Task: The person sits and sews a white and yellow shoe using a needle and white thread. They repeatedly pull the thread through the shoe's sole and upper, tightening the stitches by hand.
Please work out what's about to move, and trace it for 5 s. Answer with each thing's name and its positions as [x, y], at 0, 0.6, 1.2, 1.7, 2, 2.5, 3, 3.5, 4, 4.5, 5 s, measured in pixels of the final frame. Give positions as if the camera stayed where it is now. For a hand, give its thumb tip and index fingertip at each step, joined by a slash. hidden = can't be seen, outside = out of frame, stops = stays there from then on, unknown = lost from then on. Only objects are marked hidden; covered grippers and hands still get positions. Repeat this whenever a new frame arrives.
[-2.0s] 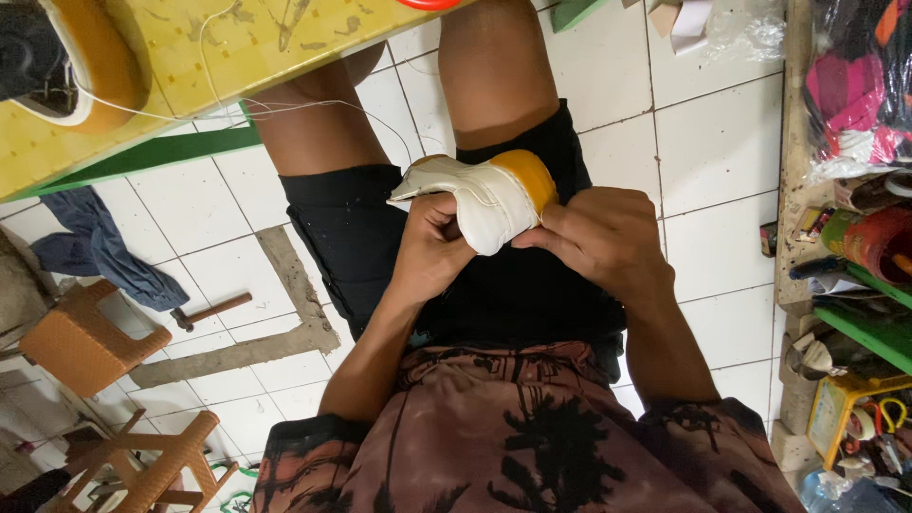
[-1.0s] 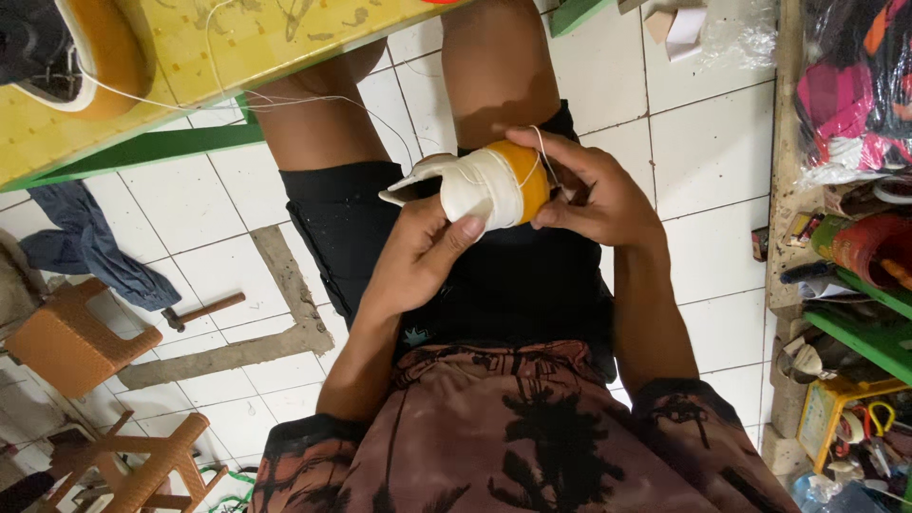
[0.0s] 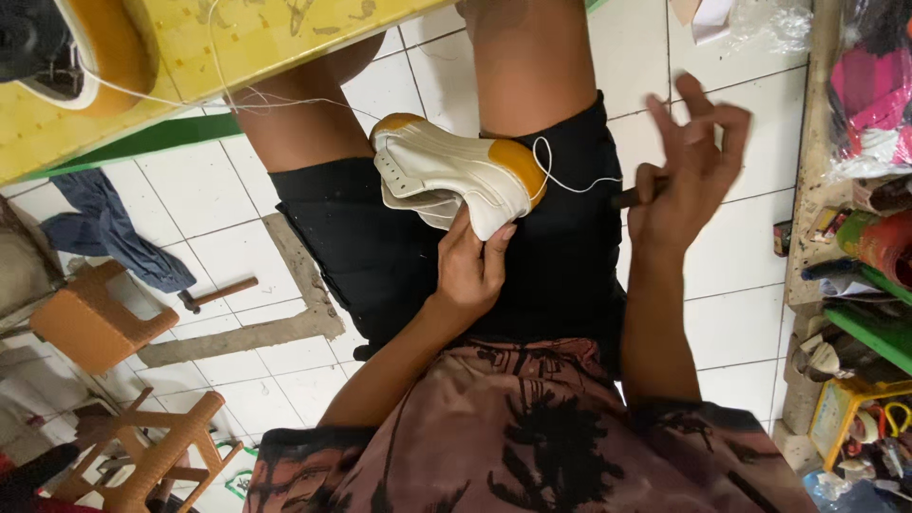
white and yellow shoe: [459, 171] [457, 181] [458, 179] [457, 179] [456, 180] [452, 177] [447, 179] [489, 188] stops
dark-handled stitching needle (awl): [630, 197] [584, 238] [583, 230] [584, 227] [585, 227] [571, 219] [554, 216] [621, 214] [614, 215] stops
white thread: [550, 171] [546, 167] [545, 163] [545, 162] [546, 163] [542, 161] [534, 152] [580, 153] [579, 158] [576, 156] [590, 158]
left hand: [504, 227]/[505, 201] [510, 224]/[507, 196] [509, 223]/[503, 193] [509, 219]/[499, 185] [510, 221]/[499, 187] [507, 212]/[507, 195] [501, 212]/[503, 192] [514, 238]/[522, 245] [491, 238]/[490, 248] [509, 216]/[488, 247] [508, 218]/[506, 241]
right hand: [669, 111]/[701, 129] [550, 217]/[542, 204] [548, 207]/[534, 198] [550, 203]/[535, 196] [551, 203]/[536, 201] [544, 200]/[528, 208] [530, 196]/[534, 208] [589, 198]/[581, 197] [588, 198]/[584, 201] [584, 208]/[596, 216] [584, 197]/[580, 209]

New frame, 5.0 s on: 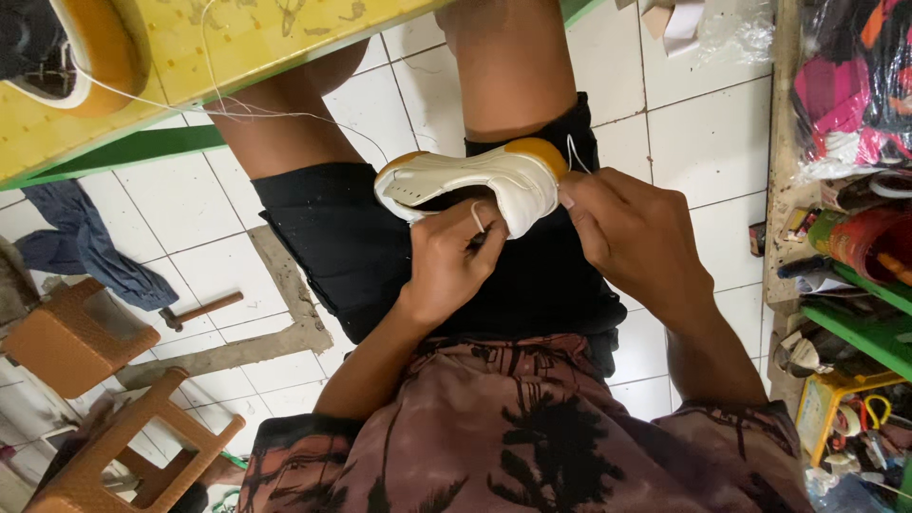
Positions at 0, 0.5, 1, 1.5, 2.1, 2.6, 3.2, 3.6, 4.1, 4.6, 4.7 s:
white and yellow shoe: [477, 184] [474, 182] [474, 185] [472, 185] [484, 184] [483, 181] [499, 175] [493, 173] stops
dark-handled stitching needle (awl): [592, 204] [590, 203] [588, 210] hidden hidden [626, 237] [623, 179] [610, 215] [634, 244] [660, 267] hidden
white thread: [573, 152] [565, 152] [562, 154] [564, 156] [584, 188] [587, 188] [569, 161] [572, 175] [572, 209] [582, 194] [580, 194]
left hand: [496, 214]/[495, 235] [495, 209]/[495, 208] [516, 200]/[508, 240] [499, 204]/[489, 239] [526, 199]/[511, 220] [498, 203]/[487, 222] [509, 184]/[490, 215] [504, 183]/[492, 211] [505, 186]/[494, 201] [503, 190]/[502, 205] [499, 189]/[501, 205]
right hand: [568, 190]/[565, 202] [566, 191]/[563, 197] [569, 195]/[574, 218] [572, 189]/[567, 206] [622, 188]/[610, 212] [650, 190]/[646, 200] [585, 159]/[577, 127] [601, 166]/[588, 190] [589, 236]/[594, 241] [627, 256]/[653, 238] [631, 230]/[641, 187]

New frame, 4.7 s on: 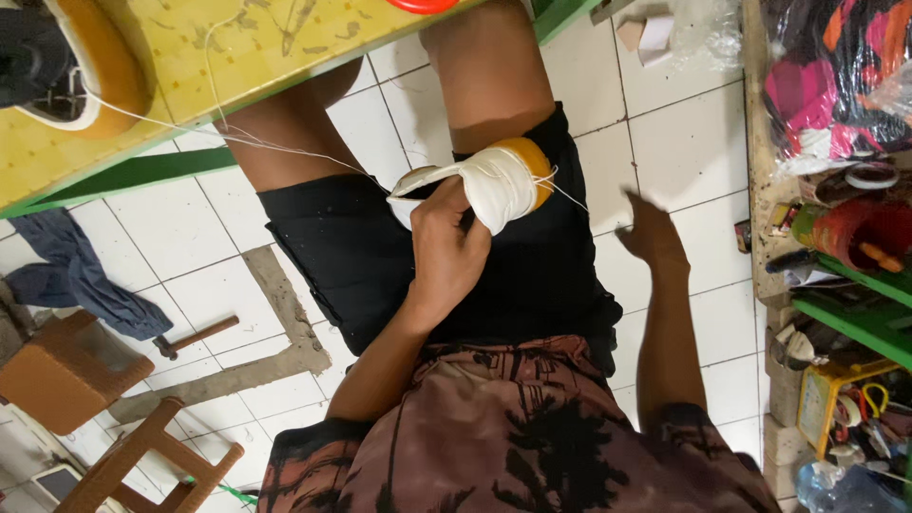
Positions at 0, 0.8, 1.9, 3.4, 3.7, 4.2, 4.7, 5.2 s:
white and yellow shoe: [482, 182] [472, 193] [488, 173] [483, 175] [483, 176] [468, 170] [446, 176] [455, 173]
dark-handled stitching needle (awl): hidden hidden hidden hidden hidden [567, 171] [569, 169] [600, 185]
white thread: [567, 195] [540, 199] [534, 179] [547, 194] [552, 187] [552, 150] [545, 150] [557, 169]
left hand: [489, 191]/[491, 207] [410, 233]/[432, 271] [485, 191]/[495, 203] [490, 202]/[466, 232] [490, 200]/[481, 232] [495, 199]/[499, 195] [499, 208]/[496, 196] [494, 196]/[489, 183]
right hand: [618, 229]/[625, 188] [510, 229]/[493, 153] [527, 200]/[525, 170] [516, 205]/[542, 198] [521, 210]/[549, 189] [527, 181]/[507, 128] [518, 177]/[506, 135] [632, 119]/[656, 126]

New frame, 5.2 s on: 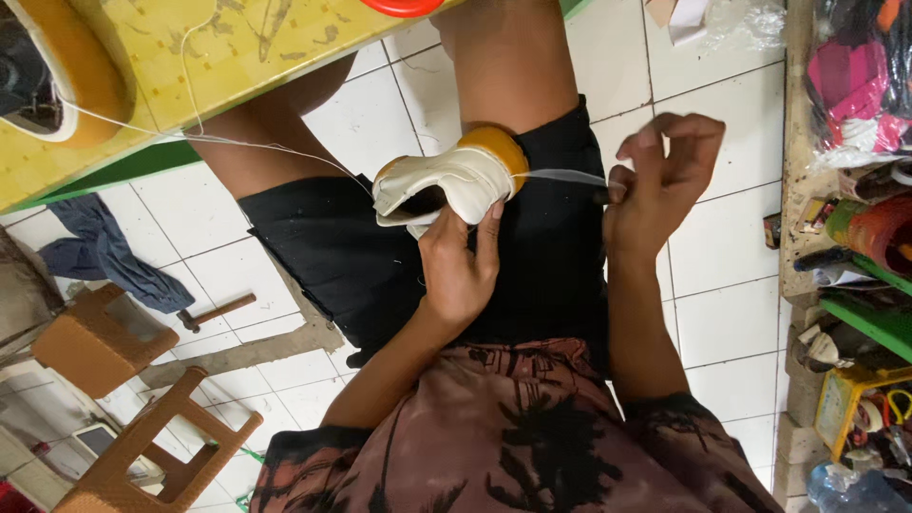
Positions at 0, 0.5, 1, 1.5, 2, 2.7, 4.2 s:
white and yellow shoe: [453, 178] [445, 177] [445, 177] [444, 177] [442, 177] [458, 186] [476, 190]
dark-handled stitching needle (awl): [607, 195] [575, 221] [565, 204] [563, 199] [552, 185] [571, 191] [586, 184]
white thread: [563, 175] [535, 168] [529, 165] [526, 165] [501, 174] [347, 173] [345, 186]
left hand: [493, 203]/[489, 189] [472, 211]/[479, 193] [473, 211]/[483, 202] [474, 205]/[483, 203] [476, 200]/[486, 200] [505, 229]/[506, 221] [498, 201]/[497, 223]
right hand: [646, 126]/[673, 133] [535, 196]/[524, 182] [521, 185]/[506, 176] [527, 178]/[503, 178] [525, 171]/[510, 184] [545, 194]/[549, 200] [556, 186]/[562, 189]

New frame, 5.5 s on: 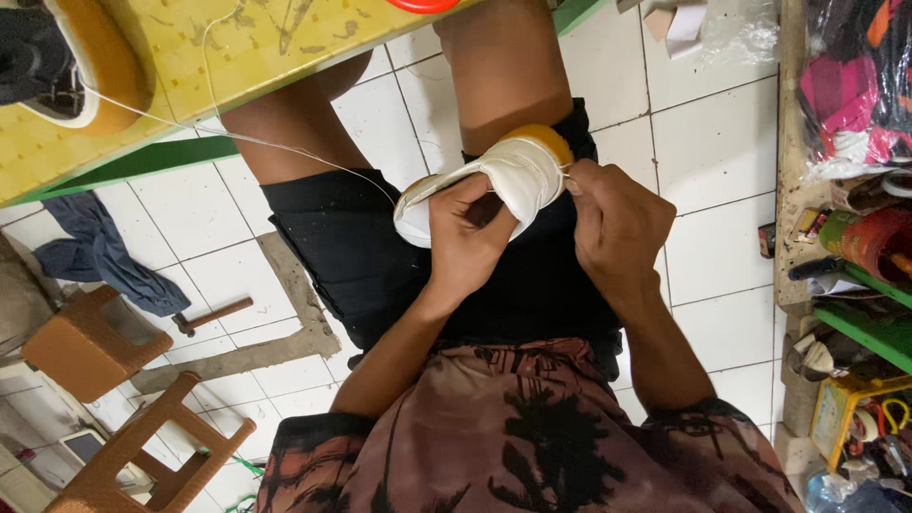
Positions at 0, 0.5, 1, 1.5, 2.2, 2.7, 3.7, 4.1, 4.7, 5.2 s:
white and yellow shoe: [496, 180] [492, 177] [496, 181] [489, 179] [489, 177] [489, 176] [493, 205] [501, 201] [493, 204] [497, 194]
dark-handled stitching needle (awl): [567, 174] [594, 250] [673, 215] [667, 215] [652, 227] hidden hidden hidden hidden hidden
white thread: [564, 171] [597, 202] [591, 196] [577, 187] [571, 205] [569, 177] [583, 193] [567, 192] [399, 247] [556, 219]
left hand: [528, 180]/[535, 188] [524, 187]/[509, 200] [521, 200]/[510, 211] [513, 193]/[510, 189] [515, 178]/[508, 196] [514, 188]/[516, 175] [510, 208]/[509, 220] [506, 211]/[502, 230] [308, 267]/[318, 296] [485, 213]/[496, 184]
right hand: [581, 167]/[567, 185] [610, 220]/[617, 215] [635, 192]/[632, 217] [605, 224]/[618, 204] [596, 230]/[595, 199] [569, 210]/[577, 197] [681, 200]/[683, 193] [519, 252]/[537, 137] [519, 240]/[512, 150] [557, 261]/[565, 269]

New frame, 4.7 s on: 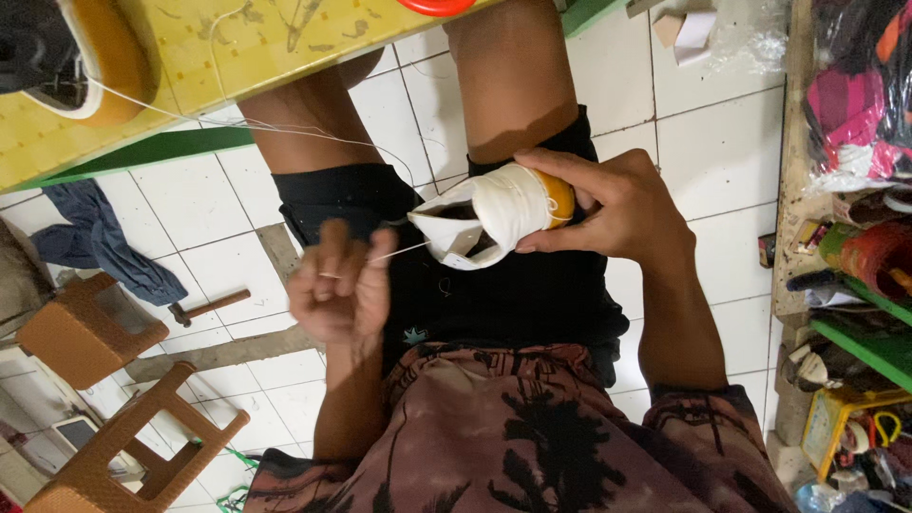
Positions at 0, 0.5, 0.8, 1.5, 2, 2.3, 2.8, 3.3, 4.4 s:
white and yellow shoe: [499, 211] [503, 201] [507, 201] [500, 198] [502, 201] [502, 202] [496, 200] [478, 190] [467, 190]
dark-handled stitching needle (awl): hidden hidden hidden [613, 188] [600, 192] [592, 194] [580, 197] [577, 192] [605, 210]
white thread: [403, 251] [561, 228] [558, 213] [548, 217] [553, 220] [555, 226] [543, 156] [528, 156] [558, 126]
left hand: [311, 269]/[320, 298] [490, 220]/[502, 191] [499, 222]/[507, 195] [512, 221]/[510, 219] [502, 223]/[495, 236] [499, 218]/[490, 251] [491, 243]/[494, 238] [493, 221]/[487, 244] [507, 228]/[511, 232]
right hand: [524, 248]/[519, 157] [561, 270]/[569, 278] [536, 239]/[571, 218] [524, 225]/[570, 249] [526, 227]/[584, 248] [525, 230]/[584, 250] [544, 222]/[542, 125] [519, 227]/[510, 148] [614, 164]/[628, 165]

